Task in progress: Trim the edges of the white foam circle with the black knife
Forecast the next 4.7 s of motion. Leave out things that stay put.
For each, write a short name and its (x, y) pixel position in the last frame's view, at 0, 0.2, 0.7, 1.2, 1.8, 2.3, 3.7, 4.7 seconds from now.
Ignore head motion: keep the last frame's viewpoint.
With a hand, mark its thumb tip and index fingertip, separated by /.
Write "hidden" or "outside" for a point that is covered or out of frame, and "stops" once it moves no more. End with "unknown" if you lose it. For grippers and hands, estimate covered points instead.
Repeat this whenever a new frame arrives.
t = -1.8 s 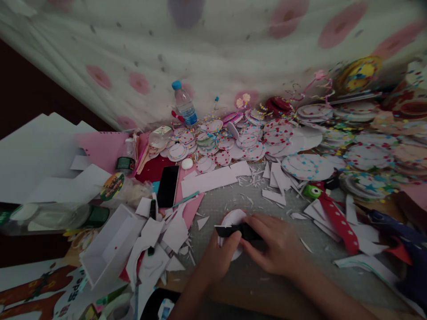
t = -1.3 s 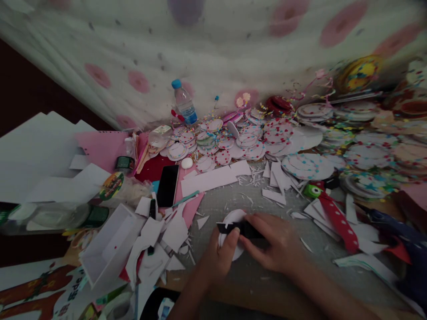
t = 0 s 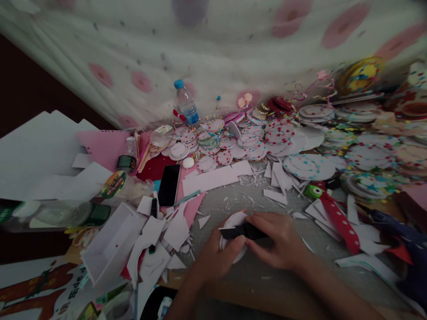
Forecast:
white foam circle: (234, 234) (235, 233) (236, 231) (231, 226) (231, 281) (230, 307) (231, 228) (226, 230)
black utility knife: (250, 232) (249, 231) (250, 227) (253, 223) (268, 266) (273, 294) (268, 233) (272, 237)
left hand: (242, 236)/(242, 214) (241, 233)/(238, 215) (238, 227)/(237, 222) (238, 225)/(240, 211) (217, 261)/(220, 275) (215, 280)/(219, 292) (236, 237)/(218, 205) (233, 248)/(223, 203)
right hand: (246, 237)/(245, 226) (246, 235)/(245, 226) (245, 232)/(245, 222) (245, 225)/(247, 220) (246, 253)/(247, 253) (243, 289)/(249, 278) (243, 231)/(250, 231) (263, 239)/(260, 234)

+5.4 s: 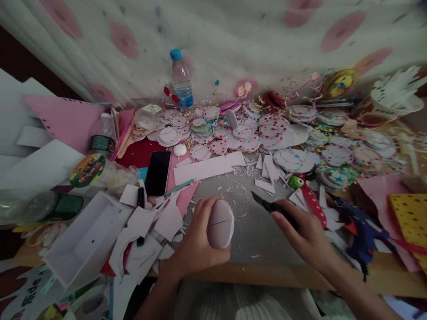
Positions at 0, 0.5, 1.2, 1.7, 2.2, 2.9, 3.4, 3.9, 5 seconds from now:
white foam circle: (220, 224) (231, 229) (228, 230) (235, 223) (233, 235) (235, 254) (234, 238) hidden (234, 231)
black utility knife: (278, 211) (251, 245) (271, 227) (272, 235) (271, 236) (279, 213) (261, 250) (284, 216) (276, 230)
left hand: (222, 244)/(222, 200) (233, 249)/(235, 209) (222, 220)/(222, 217) (241, 231)/(224, 207) (246, 256)/(232, 211) (242, 290)/(240, 226) (243, 269)/(238, 219) unknown
right hand: (270, 213)/(270, 215) (245, 253)/(247, 246) (264, 220)/(258, 226) (249, 233)/(251, 228) (267, 241)/(257, 233) (270, 219)/(272, 219) (256, 260)/(258, 255) (273, 218)/(273, 216) (267, 228)/(262, 227)

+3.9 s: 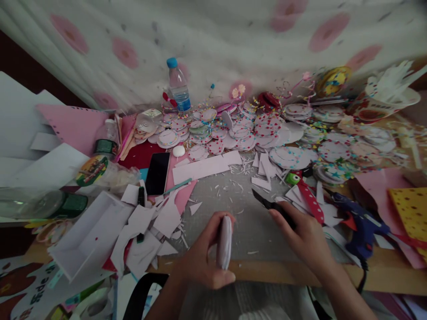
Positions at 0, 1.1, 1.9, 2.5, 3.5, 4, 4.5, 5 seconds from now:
white foam circle: hidden (226, 224) (236, 232) (229, 235) (229, 249) (230, 256) (217, 219) (228, 225)
black utility knife: (278, 211) (269, 224) (261, 232) (265, 224) (266, 226) (270, 218) (283, 217) (284, 224)
right hand: (266, 212)/(268, 212) (259, 221)/(256, 222) (244, 229)/(246, 235) (253, 228)/(250, 227) (261, 231)/(260, 217) (263, 222)/(264, 210) (272, 212)/(271, 204) (276, 222)/(276, 232)

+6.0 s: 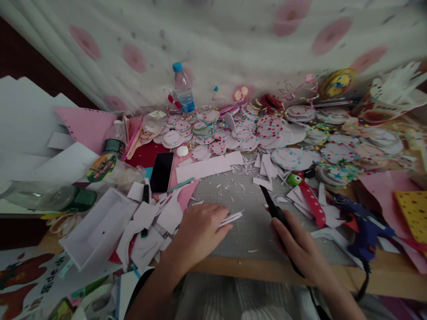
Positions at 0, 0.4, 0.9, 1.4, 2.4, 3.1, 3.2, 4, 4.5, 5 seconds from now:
white foam circle: (229, 220) (228, 223) (221, 239) (234, 227) (231, 230) (239, 228) (238, 232) (230, 232) (235, 230) (229, 231)
black utility knife: (279, 222) (282, 220) (280, 217) (272, 234) (258, 246) (266, 234) (265, 237) (247, 247) (249, 237) (263, 213)
left hand: (229, 228)/(228, 221) (230, 225)/(228, 226) (216, 242)/(215, 235) (225, 234)/(226, 227) (223, 239)/(229, 222) (241, 241)/(227, 206) (246, 252)/(227, 206) (236, 243)/(244, 217) (236, 250)/(244, 241) unknown
right hand: (273, 222)/(271, 223) (276, 220)/(273, 219) (274, 220)/(268, 214) (263, 238)/(263, 235) (256, 258)/(255, 245) (248, 239)/(248, 233) (246, 243)/(246, 234) (244, 259)/(241, 246) (247, 247)/(245, 236) (260, 219)/(263, 216)

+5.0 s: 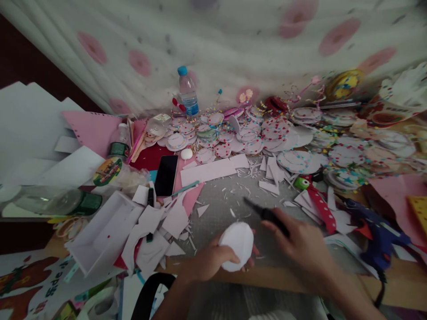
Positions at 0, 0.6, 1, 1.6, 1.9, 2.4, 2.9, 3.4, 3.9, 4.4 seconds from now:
white foam circle: (237, 237) (229, 239) (230, 232) (234, 230) (233, 230) (228, 242) (226, 245) (229, 259) (230, 235) (227, 236)
black utility knife: (271, 218) (281, 225) (274, 237) (260, 249) (262, 240) (277, 222) (283, 228) (302, 250) (268, 251) (281, 218)
right hand: (268, 225)/(271, 221) (273, 228)/(274, 224) (265, 245)/(264, 241) (258, 261)/(259, 248) (260, 245)/(261, 235) (269, 226)/(270, 223) (276, 234)/(275, 230) (292, 256)/(290, 249) (262, 259)/(262, 250) (271, 229)/(274, 224)

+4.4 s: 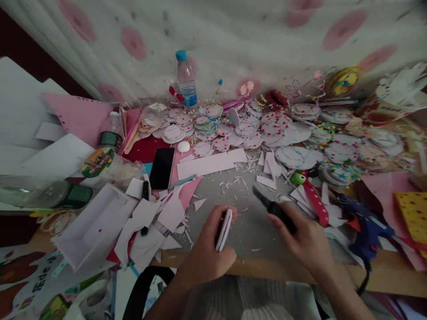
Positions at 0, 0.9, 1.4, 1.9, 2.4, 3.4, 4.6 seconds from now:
white foam circle: (224, 229) (241, 223) (245, 234) (223, 220) (227, 226) (232, 226) (233, 225)
black utility knife: (278, 212) (274, 224) (264, 236) (263, 229) (277, 232) (258, 238) (257, 248)
left hand: (225, 250)/(236, 213) (242, 223)/(229, 203) (260, 277)/(241, 202) (233, 242)/(233, 206) (214, 201)/(244, 206) (232, 242)/(240, 205) (234, 242)/(242, 206)
right hand: (268, 222)/(270, 218) (252, 230)/(257, 226) (255, 253)/(241, 229) (256, 225)/(246, 225) (270, 223)/(261, 228) (252, 248)/(254, 236) (248, 261)/(250, 248)

